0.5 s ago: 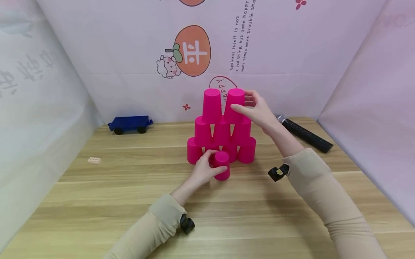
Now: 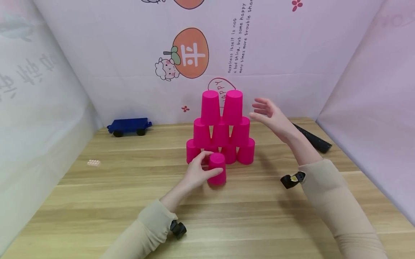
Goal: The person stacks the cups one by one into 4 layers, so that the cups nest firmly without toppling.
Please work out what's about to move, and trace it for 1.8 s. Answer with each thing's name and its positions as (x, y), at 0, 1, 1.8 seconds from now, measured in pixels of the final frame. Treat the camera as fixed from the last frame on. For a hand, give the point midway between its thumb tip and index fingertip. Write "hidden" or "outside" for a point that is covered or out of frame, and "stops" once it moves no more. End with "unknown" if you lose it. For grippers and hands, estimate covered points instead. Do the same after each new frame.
pink plastic cup: (217, 169) (203, 118) (212, 73)
left hand: (223, 161) (206, 107) (216, 61)
right hand: (257, 107) (263, 147) (251, 147)

